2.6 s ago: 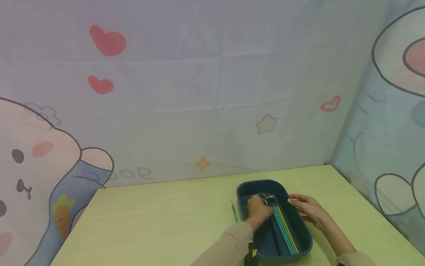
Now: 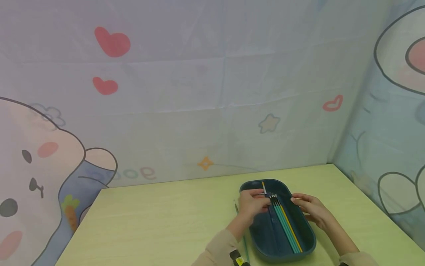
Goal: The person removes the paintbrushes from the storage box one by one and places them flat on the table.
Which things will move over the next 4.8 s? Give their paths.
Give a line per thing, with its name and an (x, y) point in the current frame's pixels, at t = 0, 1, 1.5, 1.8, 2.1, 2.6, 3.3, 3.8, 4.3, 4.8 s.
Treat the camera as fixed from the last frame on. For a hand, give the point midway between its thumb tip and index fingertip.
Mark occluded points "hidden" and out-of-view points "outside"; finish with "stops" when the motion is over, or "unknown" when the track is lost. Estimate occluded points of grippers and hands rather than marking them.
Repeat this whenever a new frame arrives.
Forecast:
dark blue paintbrush: (270, 216) (259, 221) (253, 222) (250, 224) (247, 225) (243, 226) (239, 228) (237, 230) stops
left hand: (262, 192) (250, 196) (245, 198) (243, 199) (240, 199) (236, 201) (232, 204) (231, 206) (230, 208) (230, 210)

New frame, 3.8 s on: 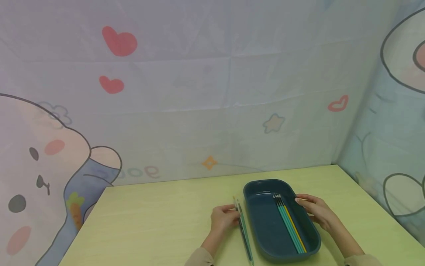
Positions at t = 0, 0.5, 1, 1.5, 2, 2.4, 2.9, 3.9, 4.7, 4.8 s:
left hand: (234, 205) (233, 208) (234, 209) (233, 210) (233, 209) (232, 207) (232, 202) (243, 193) (255, 191) (256, 191)

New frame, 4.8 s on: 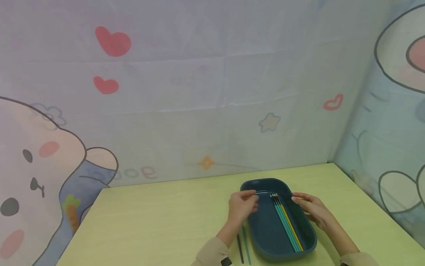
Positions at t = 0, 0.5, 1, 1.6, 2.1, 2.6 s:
left hand: (253, 191) (260, 191) (265, 191) (269, 191) (268, 193) (271, 195)

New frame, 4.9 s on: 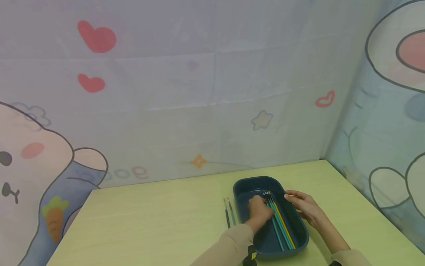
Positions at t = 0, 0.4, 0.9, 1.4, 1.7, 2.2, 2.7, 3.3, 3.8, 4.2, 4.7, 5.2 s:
teal paintbrush: (274, 222) (273, 221) (272, 222) (272, 222) (272, 221) (273, 219) (272, 217) (267, 214) (263, 215) (259, 215) (255, 218) (250, 220)
left hand: (262, 205) (266, 206) (263, 206) (263, 202) (265, 200) (265, 198) (263, 195) (259, 191) (255, 191) (251, 193) (247, 194) (242, 196)

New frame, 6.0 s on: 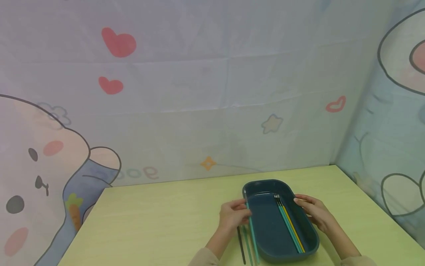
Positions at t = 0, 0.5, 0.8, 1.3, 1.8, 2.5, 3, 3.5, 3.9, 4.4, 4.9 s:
teal paintbrush: (251, 226) (246, 225) (243, 227) (240, 229) (238, 229) (235, 230) stops
left hand: (245, 202) (240, 205) (237, 206) (233, 206) (231, 208) (229, 210) stops

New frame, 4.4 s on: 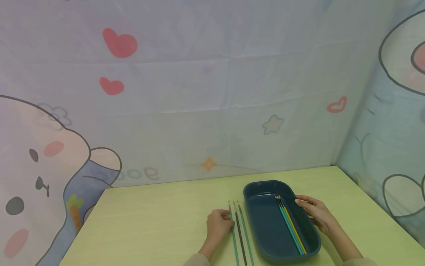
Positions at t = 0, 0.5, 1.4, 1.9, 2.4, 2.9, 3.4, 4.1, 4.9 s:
left hand: (229, 212) (227, 210) (234, 197) (240, 192) (248, 192) (253, 191) (258, 190) (264, 190) (273, 191)

